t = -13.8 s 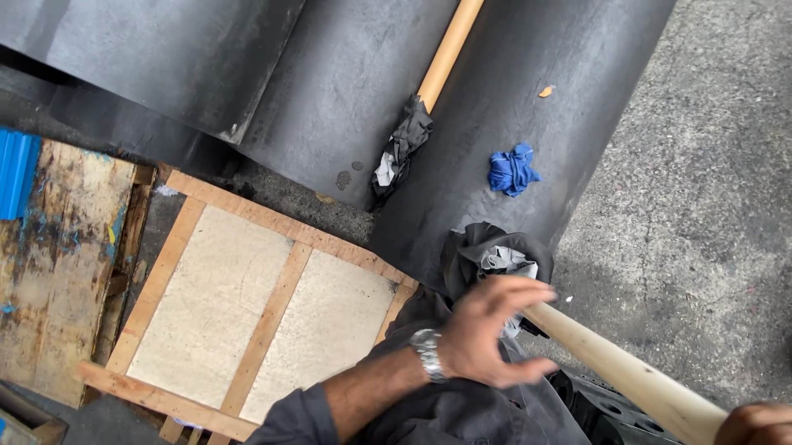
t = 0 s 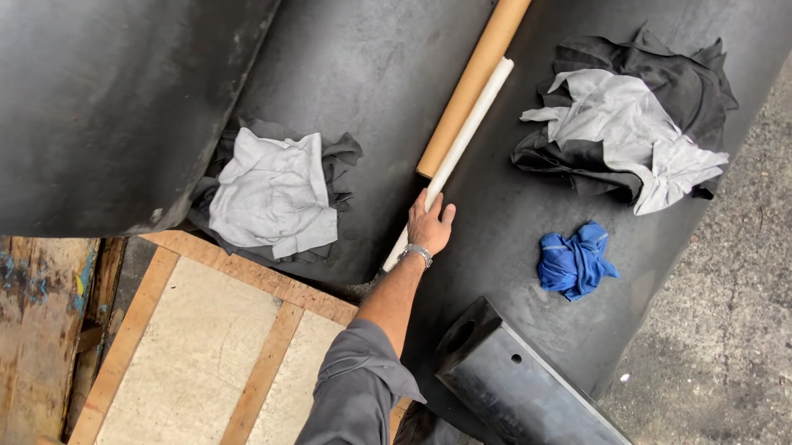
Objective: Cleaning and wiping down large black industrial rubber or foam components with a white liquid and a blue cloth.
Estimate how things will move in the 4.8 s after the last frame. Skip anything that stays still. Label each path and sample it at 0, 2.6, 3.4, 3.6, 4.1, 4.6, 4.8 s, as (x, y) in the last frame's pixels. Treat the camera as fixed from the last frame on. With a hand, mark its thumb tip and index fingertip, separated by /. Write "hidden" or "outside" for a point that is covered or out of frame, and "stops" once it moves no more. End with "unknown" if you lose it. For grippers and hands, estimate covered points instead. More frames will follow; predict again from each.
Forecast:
white rod: (450, 163) (458, 139) stops
black D-shaped rubber block: (532, 389) (562, 398) (541, 390) stops
blue cloth: (574, 261) (574, 261) (619, 260) (526, 333) (538, 402) outside outside
plastic tub of white liquid: hidden outside outside (700, 288) (642, 256) (682, 281) (682, 281)
left hand: (452, 207)/(439, 188) (658, 443)/(648, 397) (626, 275)/(598, 247) (538, 341)/(515, 301) (553, 427)/(526, 374) outside/(628, 415) outside/(613, 444)

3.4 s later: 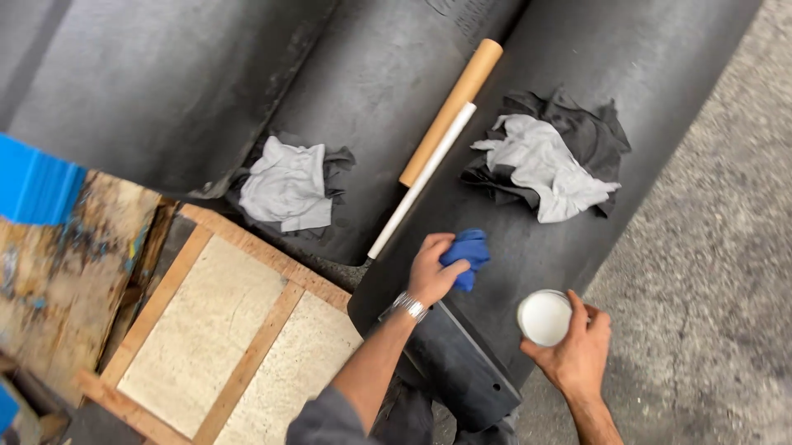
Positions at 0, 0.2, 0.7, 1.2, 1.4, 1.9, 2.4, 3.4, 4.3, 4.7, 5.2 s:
black D-shaped rubber block: (455, 361) (455, 361) (455, 361) (455, 361) (455, 361) (455, 361) (455, 361) (455, 361) (455, 346) (456, 347) (449, 342)
blue cloth: (467, 257) (394, 284) (378, 308) (418, 340) (427, 349) (408, 356) (423, 350) (493, 253) (440, 363) (469, 379) (484, 379)
plastic tub of white liquid: (544, 318) (497, 273) (471, 254) (453, 253) stops
left hand: (464, 264)/(455, 248) (389, 282)/(390, 267) (373, 308)/(376, 294) (399, 324)/(405, 305) (398, 325)/(403, 323) (391, 338)/(403, 316) (403, 351)/(401, 319) (377, 325)/(374, 325) (387, 303)/(397, 295) (382, 309)/(393, 304) (373, 309)/(389, 307)
right hand: (526, 342)/(576, 292) (487, 305)/(517, 245) (456, 286)/(492, 230) (447, 332)/(428, 328) (470, 334)/(466, 331) (454, 348)/(437, 341) (444, 351)/(434, 335) (485, 266)/(504, 255) (416, 360)/(419, 335) (444, 370)/(452, 348) (443, 352)/(449, 330)

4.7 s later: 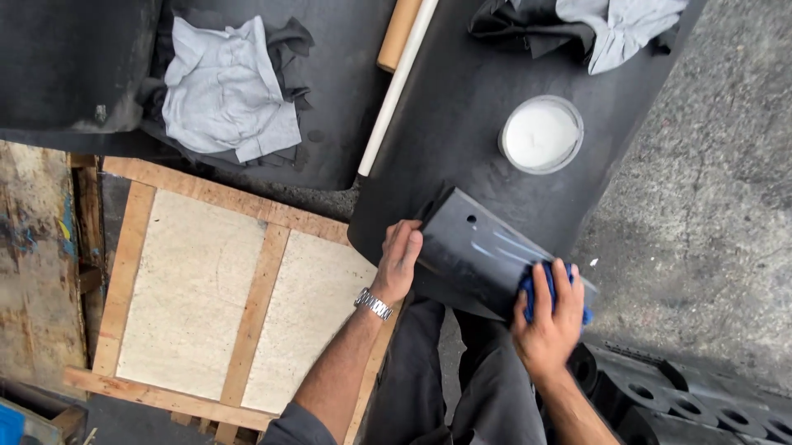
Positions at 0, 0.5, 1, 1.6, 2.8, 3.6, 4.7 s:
black D-shaped rubber block: (497, 260) (494, 257) (503, 252) (494, 249) (488, 247) (492, 234) (494, 241)
blue cloth: (549, 294) (573, 290) (598, 279) (533, 114) (556, 227) (475, 220) (438, 274)
left hand: (413, 235)/(419, 226) (401, 238)/(414, 231) (408, 267)/(414, 246) (411, 267)/(408, 252) (398, 275)/(414, 258) (441, 319)/(428, 276) (439, 311)/(417, 272)
right hand: (511, 290)/(522, 263) (508, 269)/(516, 241) (593, 273)/(599, 256) (534, 129)/(540, 96) (497, 244)/(495, 220) (423, 260)/(413, 231) (404, 292)/(393, 273)

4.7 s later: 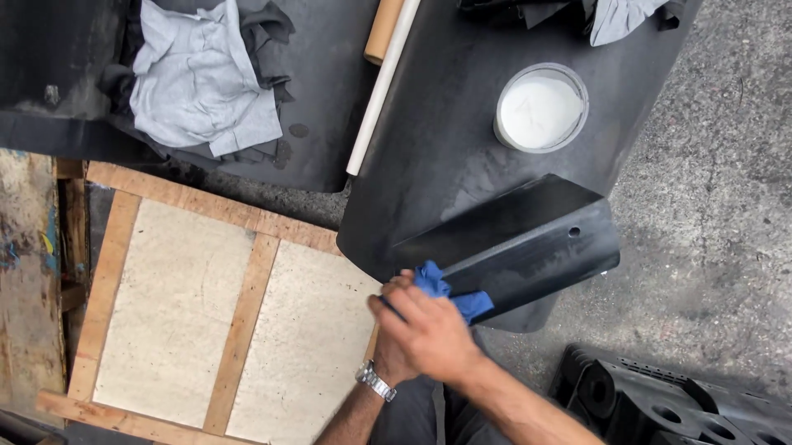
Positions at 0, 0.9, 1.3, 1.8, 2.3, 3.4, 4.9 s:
black D-shaped rubber block: (507, 253) (537, 285) (530, 313) (536, 313) (536, 304) (513, 284) (430, 278)
blue cloth: (445, 292) (457, 286) (541, 301) (522, 293) (505, 292) (617, 305) (481, 241)
left hand: (447, 333)/(420, 290) (476, 359)/(445, 311) (464, 365)/(446, 322) (457, 371)/(445, 325) (464, 362)/(445, 320) (468, 332)/(442, 296) (358, 342)/(362, 303)
right hand: (407, 314)/(395, 292) (447, 297)/(427, 273) (476, 266)/(464, 240) (452, 279)/(447, 265) (466, 308)/(457, 292) (631, 287)/(612, 279) (466, 263)/(462, 248)

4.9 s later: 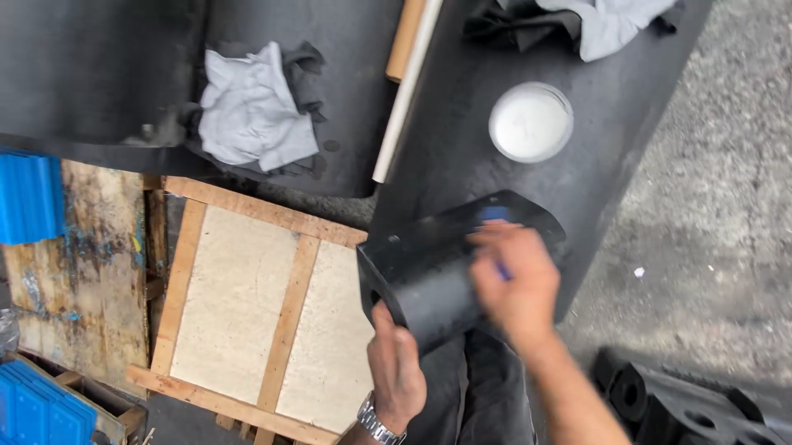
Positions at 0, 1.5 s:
black D-shaped rubber block: (455, 269) (433, 251)
blue cloth: (497, 235) (415, 309)
left hand: (391, 321)/(397, 291) (341, 302)/(361, 290)
right hand: (485, 254)/(480, 241) (439, 297)/(432, 288)

